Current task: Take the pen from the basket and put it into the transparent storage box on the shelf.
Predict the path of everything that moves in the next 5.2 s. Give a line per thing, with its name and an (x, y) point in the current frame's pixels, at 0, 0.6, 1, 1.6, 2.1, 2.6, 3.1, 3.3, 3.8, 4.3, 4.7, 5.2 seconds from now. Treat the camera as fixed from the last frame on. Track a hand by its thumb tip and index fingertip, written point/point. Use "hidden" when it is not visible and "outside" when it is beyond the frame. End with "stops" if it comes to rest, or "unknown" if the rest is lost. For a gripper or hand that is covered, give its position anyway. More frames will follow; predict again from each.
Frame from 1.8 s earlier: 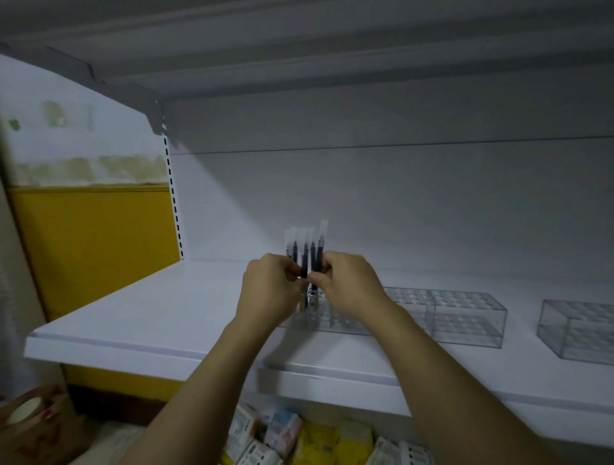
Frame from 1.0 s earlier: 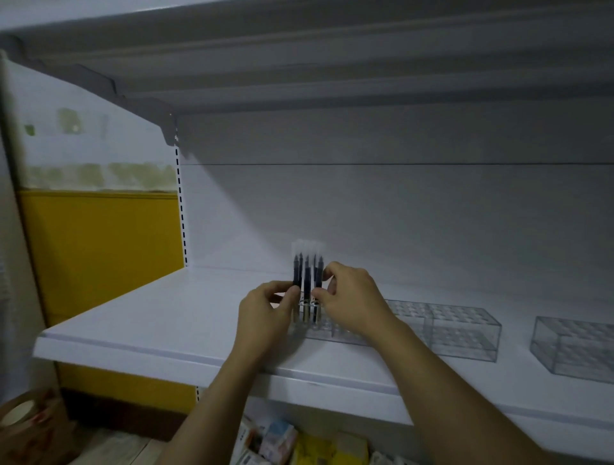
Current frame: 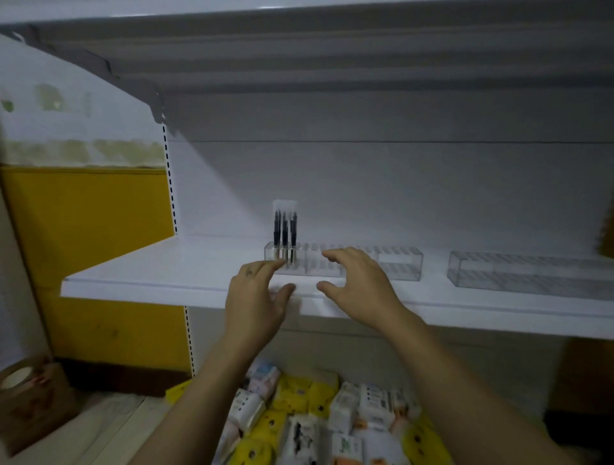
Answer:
black pen with clear cap: hidden hidden hidden hidden hidden hidden outside outside (326, 426) (292, 287) (254, 211) (269, 211)
black pen with clear cap: hidden hidden hidden hidden hidden hidden outside outside (343, 439) (306, 296) (297, 215) (293, 211)
left hand: (292, 286)/(282, 261) outside/(353, 445) outside outside outside outside outside outside (327, 453)/(326, 445) (295, 312)/(297, 304) (258, 230)/(260, 222) (273, 226)/(273, 223)
right hand: (316, 280)/(321, 247) outside/(381, 448) outside outside outside outside outside outside outside/(342, 463) (301, 319)/(301, 311) (290, 236)/(292, 230) (284, 223)/(288, 221)

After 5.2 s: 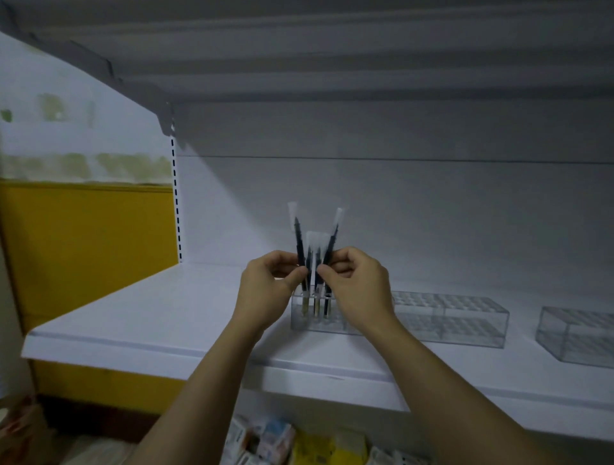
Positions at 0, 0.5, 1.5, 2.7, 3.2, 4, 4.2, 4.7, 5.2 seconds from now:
black pen with clear cap: (299, 246) (300, 269) (306, 278) (307, 279) (307, 279) hidden hidden hidden hidden
black pen with clear cap: (331, 247) (317, 272) (317, 279) (318, 280) (318, 280) hidden hidden hidden hidden
left hand: (304, 267)/(304, 262) (306, 289)/(302, 291) (308, 288)/(303, 287) (379, 443)/(371, 397) outside outside outside outside outside
right hand: (320, 264)/(325, 262) (309, 282)/(314, 281) (310, 284)/(319, 286) (408, 445)/(400, 404) outside outside outside outside outside

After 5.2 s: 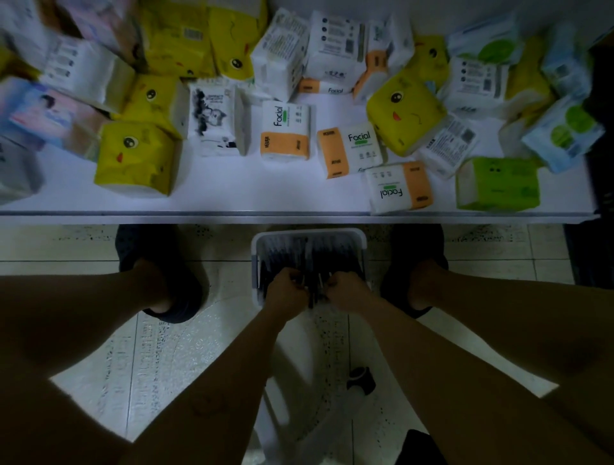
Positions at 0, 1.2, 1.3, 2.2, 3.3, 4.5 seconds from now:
left hand: (306, 294)/(301, 277) (265, 275)/(267, 274) (255, 269)/(260, 267) unknown
right hand: (329, 290)/(335, 299) (300, 260)/(297, 264) (290, 255)/(287, 264) unknown

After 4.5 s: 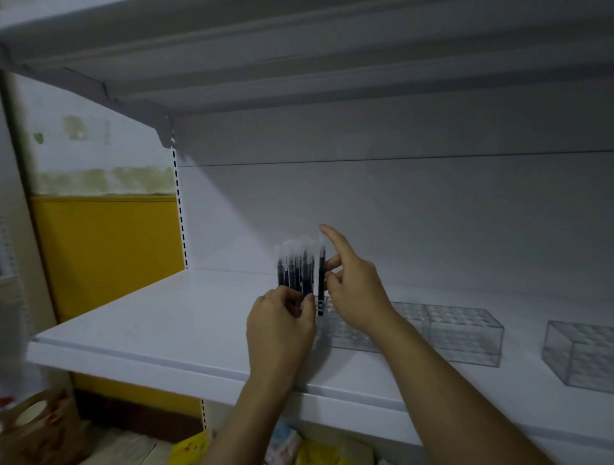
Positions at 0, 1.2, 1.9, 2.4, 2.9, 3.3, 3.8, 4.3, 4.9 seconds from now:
left hand: (311, 292)/(306, 298) (311, 292)/(307, 301) (314, 331)/(303, 321) outside outside outside outside outside outside
right hand: (330, 269)/(320, 221) (324, 275)/(313, 230) (339, 332)/(346, 274) outside outside outside outside outside outside

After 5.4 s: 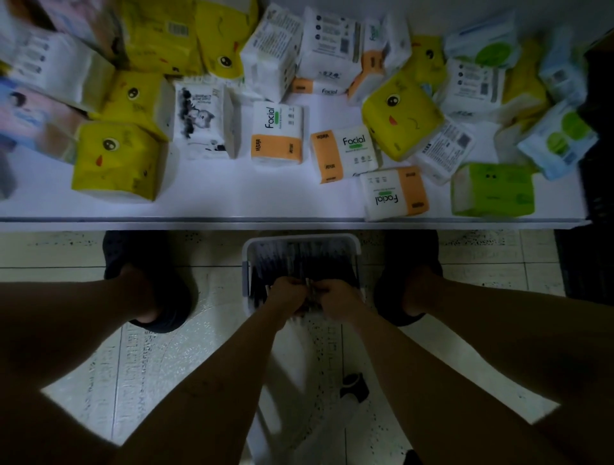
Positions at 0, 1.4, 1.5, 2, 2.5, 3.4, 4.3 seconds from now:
black pen with clear cap: hidden hidden hidden (300, 274) (279, 217) hidden hidden
black pen with clear cap: hidden hidden hidden (322, 271) (332, 231) hidden hidden
left hand: (311, 290)/(310, 290) (305, 305)/(305, 297) (308, 307)/(306, 299) (304, 304)/(304, 295) (273, 290)/(275, 286) unknown
right hand: (317, 297)/(310, 295) (315, 295)/(321, 303) (316, 298)/(322, 307) (314, 304)/(315, 308) (313, 267)/(319, 283) unknown

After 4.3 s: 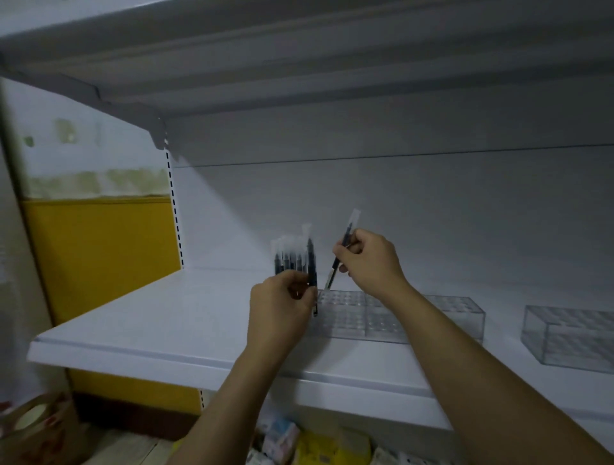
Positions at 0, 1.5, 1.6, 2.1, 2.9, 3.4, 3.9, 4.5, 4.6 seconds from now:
black pen with clear cap: (312, 268) (312, 269) (314, 270) (316, 280) (316, 280) (316, 280) hidden hidden hidden
black pen with clear cap: (342, 249) (326, 262) (325, 262) (326, 268) (329, 278) (329, 278) hidden hidden hidden
left hand: (313, 283)/(308, 272) (325, 268)/(315, 257) (335, 259)/(321, 243) (319, 230)/(315, 220) (306, 278)/(302, 241) outside/(356, 445) outside outside outside
right hand: (336, 244)/(340, 251) (327, 272)/(325, 275) (332, 272)/(330, 275) (321, 271)/(322, 271) (334, 273)/(343, 239) outside/(395, 454) outside outside outside

